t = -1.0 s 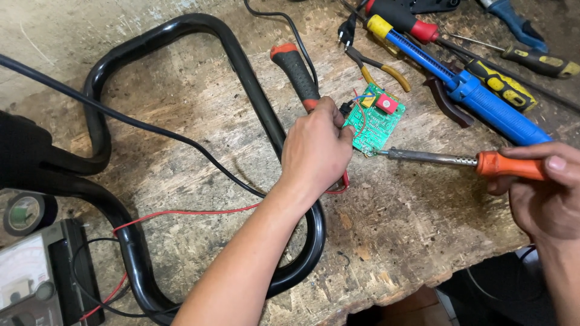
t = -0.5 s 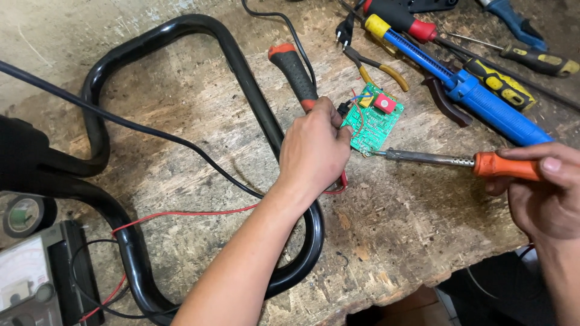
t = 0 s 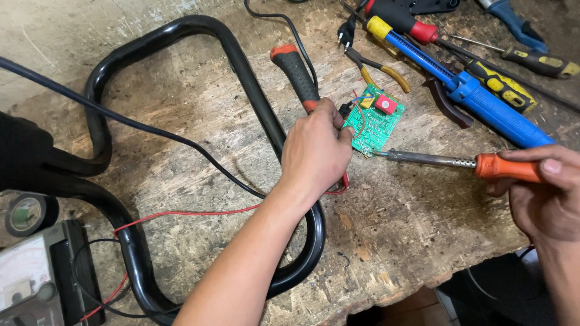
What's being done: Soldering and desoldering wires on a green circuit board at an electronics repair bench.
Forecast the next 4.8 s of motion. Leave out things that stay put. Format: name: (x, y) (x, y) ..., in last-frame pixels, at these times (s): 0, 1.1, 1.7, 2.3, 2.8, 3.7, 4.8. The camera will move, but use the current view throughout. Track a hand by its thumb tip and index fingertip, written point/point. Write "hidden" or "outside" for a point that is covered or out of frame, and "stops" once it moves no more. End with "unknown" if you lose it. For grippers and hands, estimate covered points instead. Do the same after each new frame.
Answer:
green circuit board: (374, 120) (431, 164) (406, 105) (345, 82) (330, 78) (322, 77) (323, 77)
orange-handled soldering iron: (484, 166) outside outside (512, 169) (513, 91) (480, 98) (478, 99)
left hand: (346, 130)/(338, 126) (433, 183)/(446, 110) (420, 90)/(386, 65) (338, 60)/(322, 68) (323, 57)/(307, 63) (311, 58)/(297, 65) (313, 58)/(299, 63)
right hand: (541, 166)/(509, 159) outside outside (554, 210)/(544, 172) outside/(551, 91) (548, 103)/(506, 94) (534, 110)/(506, 93)

